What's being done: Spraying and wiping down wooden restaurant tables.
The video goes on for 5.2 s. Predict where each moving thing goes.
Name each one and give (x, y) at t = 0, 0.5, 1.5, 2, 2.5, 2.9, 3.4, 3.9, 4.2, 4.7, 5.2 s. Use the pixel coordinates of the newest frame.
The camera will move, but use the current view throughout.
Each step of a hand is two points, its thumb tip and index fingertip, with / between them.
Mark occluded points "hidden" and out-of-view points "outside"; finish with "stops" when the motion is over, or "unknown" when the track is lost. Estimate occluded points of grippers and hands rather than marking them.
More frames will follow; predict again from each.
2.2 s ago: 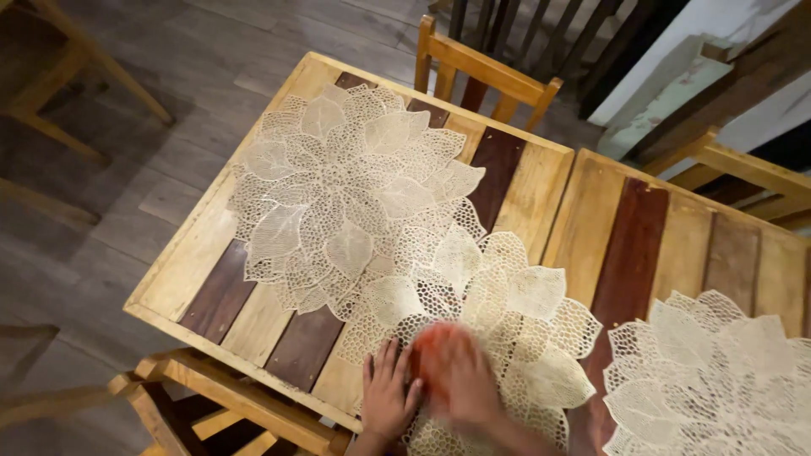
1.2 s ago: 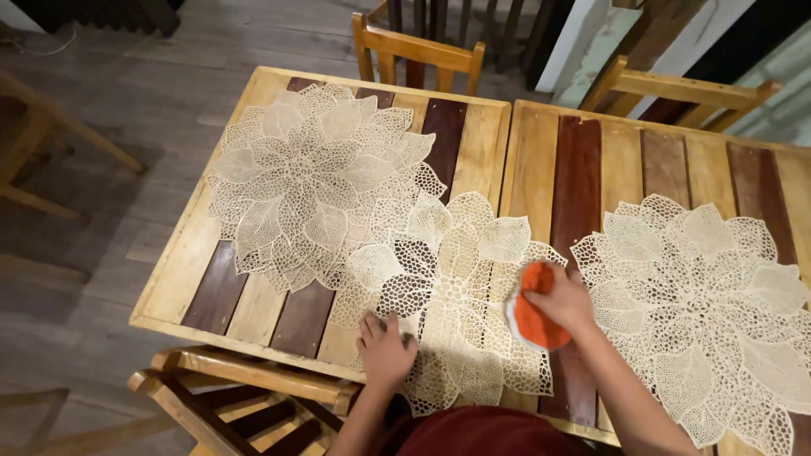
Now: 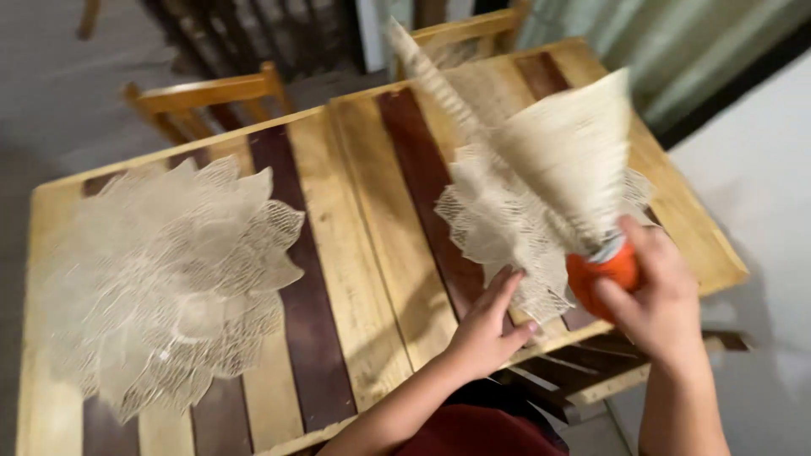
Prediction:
orange and white cleaning cloth: (602, 272) (495, 357) (319, 333) (323, 317) (330, 315) (399, 251) (349, 380) (346, 362) (368, 278) (360, 326) (305, 368)
cream lace flower placemat: (547, 158) (546, 210) stops
cream lace flower placemat: (171, 276) (171, 276) (171, 276) (171, 269) (154, 273) (282, 324) (331, 303) (324, 295) stops
left hand: (532, 330)/(515, 273) (474, 346)/(473, 327) (256, 342)/(223, 327) (227, 326)/(206, 308) (184, 320)/(183, 318) (356, 349)/(350, 342) (324, 337)/(301, 314) (307, 341)/(281, 321) (306, 348)/(279, 328) (305, 344)/(279, 324) (296, 347)/(269, 331)
right hand: (590, 277)/(607, 223) (490, 344)/(475, 303) (307, 314)/(296, 295) (308, 298)/(301, 283) (319, 295)/(313, 275) (383, 235)/(389, 205) (344, 394)/(325, 373) (344, 368)/(328, 345) (361, 303)/(339, 285) (359, 349)/(339, 324) (306, 366)/(290, 348)

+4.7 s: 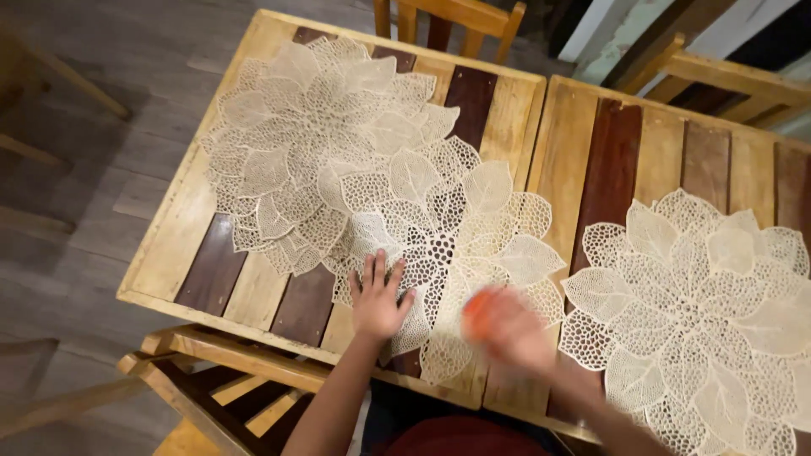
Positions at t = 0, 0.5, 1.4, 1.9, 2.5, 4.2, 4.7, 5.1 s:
orange and white cleaning cloth: (492, 318) (422, 321) (500, 192) (490, 169) (417, 175) (425, 214) stops
cream lace flower placemat: (442, 253) (447, 250) (442, 240) (436, 237) (435, 239) (443, 258) (438, 263) (435, 261)
left hand: (413, 291)/(401, 259) (404, 288)/(389, 259) (406, 293)/(383, 258) (405, 292)/(383, 256) (403, 290)/(379, 255) (400, 294)/(386, 266) stops
right hand: (479, 337)/(475, 303) (420, 318)/(416, 293) (471, 201)/(476, 183) (461, 165)/(468, 154) (399, 187)/(406, 169) (658, 379)/(612, 363) unknown

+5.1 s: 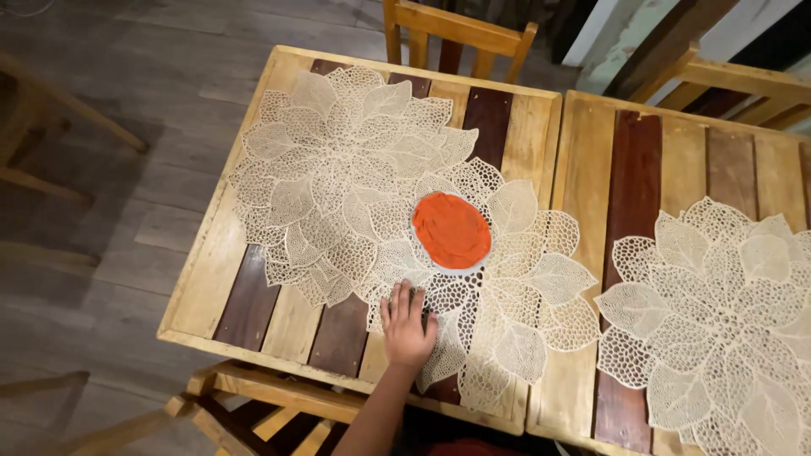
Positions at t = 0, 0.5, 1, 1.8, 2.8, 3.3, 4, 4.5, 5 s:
orange and white cleaning cloth: (452, 232) (424, 262) (400, 257) (497, 200) (514, 242) (486, 336) (535, 331) (651, 296) (485, 308)
cream lace flower placemat: (471, 279) (475, 277) (473, 268) (472, 269) (469, 271) (473, 270) (488, 267) (457, 290) (456, 281)
left hand: (431, 315)/(420, 290) (430, 313)/(409, 286) (438, 312)/(415, 282) (439, 311)/(418, 281) (437, 310)/(418, 283) (429, 306)/(402, 283) (426, 282)/(413, 262) (509, 384)/(506, 350) (409, 307)/(390, 277)

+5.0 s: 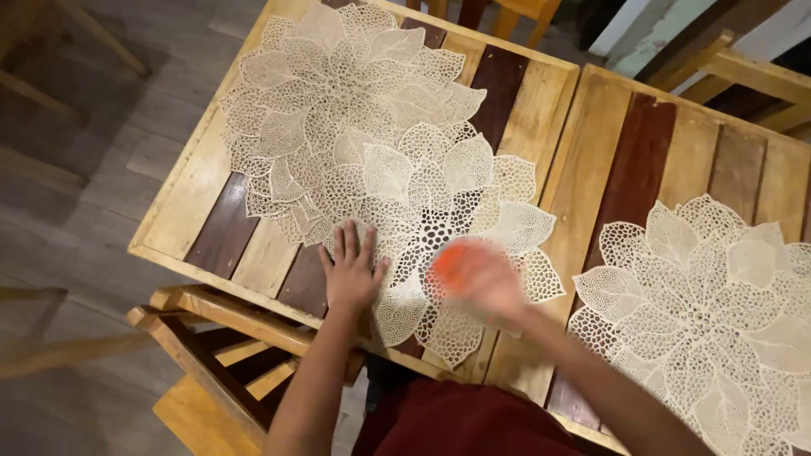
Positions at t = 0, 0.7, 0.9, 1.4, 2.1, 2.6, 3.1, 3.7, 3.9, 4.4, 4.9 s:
orange and white cleaning cloth: (461, 269) (529, 175) (423, 223) (397, 180) (371, 183) (395, 247) (372, 247) (393, 243) (453, 305) (479, 288) (607, 329)
cream lace flower placemat: (437, 238) (443, 241) (447, 245) (450, 245) (453, 242) (450, 240) (447, 243) (450, 235) (450, 239) (442, 232) (468, 233)
left hand: (386, 257)/(371, 224) (380, 253)/(365, 222) (380, 256)/(358, 223) (378, 259)/(349, 223) (376, 256)/(341, 224) (376, 255)/(345, 221) (379, 255)/(349, 220) (377, 252)/(349, 219) (373, 250)/(350, 222) (376, 249)/(350, 226) (431, 220)/(423, 196)
right hand: (455, 281)/(446, 265) (496, 191)/(502, 177) (428, 224)/(429, 202) (384, 207)/(380, 184) (364, 193)/(360, 165) (388, 245)/(383, 224) (381, 234)/(384, 212) (414, 241)/(411, 233) (443, 318)/(435, 297) (477, 306)/(478, 277) (604, 339)/(607, 313)

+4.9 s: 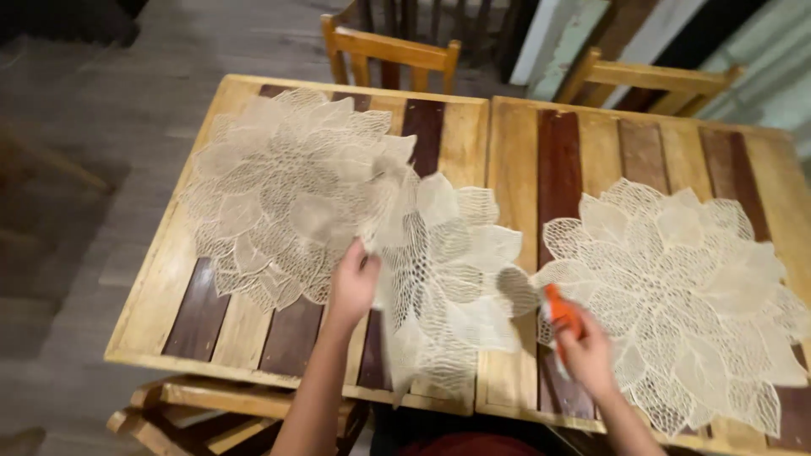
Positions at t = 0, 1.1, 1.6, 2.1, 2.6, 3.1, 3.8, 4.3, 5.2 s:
orange and white cleaning cloth: (560, 320) (617, 375) (438, 315) (336, 228) (334, 218) (332, 215) (358, 248) (390, 244) (463, 252)
cream lace flower placemat: (431, 269) (637, 277) stops
cream lace flower placemat: (294, 184) (294, 184) (294, 184) (294, 184) (294, 184) (294, 184) (302, 178) (313, 185) (379, 277)
left hand: (379, 258)/(369, 239) (531, 367)/(527, 341) (382, 351)/(373, 328) (313, 331)/(296, 314) (310, 304)/(292, 285) (319, 307)/(289, 282) (282, 253)/(264, 257) (311, 248)/(280, 230) (366, 326)/(352, 299)
right hand: (560, 330)/(556, 306) (613, 367)/(615, 346) (433, 311)/(426, 289) (339, 251)/(333, 219) (345, 251)/(326, 218) (338, 248)/(323, 214) (364, 278)/(347, 251) (403, 257)/(390, 243) (456, 254)/(453, 240)

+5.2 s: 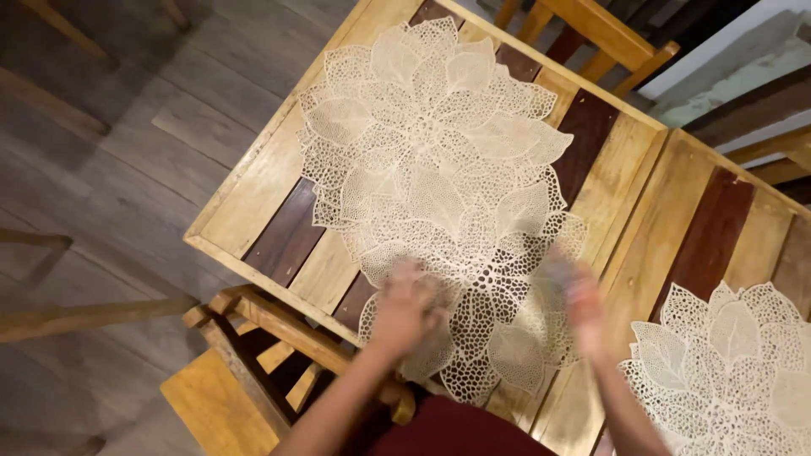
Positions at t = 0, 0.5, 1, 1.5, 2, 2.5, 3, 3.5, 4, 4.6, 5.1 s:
orange and white cleaning cloth: (574, 289) (563, 288) (480, 337) (455, 321) (544, 259) (530, 270) (450, 292) (510, 258) (501, 204) (449, 224) (443, 313)
cream lace flower placemat: (469, 272) (481, 279) (484, 273) (487, 273) (486, 275) (480, 271) (486, 276) (489, 281) (487, 275) stops
left hand: (447, 324)/(439, 288) (441, 298)/(429, 256) (431, 285)/(427, 250) (432, 284)/(427, 251) (431, 285)/(426, 252) (428, 283)/(423, 254) (428, 288)/(421, 255) (429, 289)/(418, 253) (423, 287)/(405, 249) (408, 282)/(392, 249) (397, 275)/(389, 252)
right hand: (567, 288)/(567, 271) (529, 300)/(547, 276) (461, 342)/(464, 305) (445, 320)/(461, 282) (509, 261)/(539, 236) (500, 277)/(511, 251) (413, 305)/(420, 265) (481, 257)/(501, 236) (471, 220)/(482, 201) (436, 237)/(433, 223) (418, 328)/(417, 296)

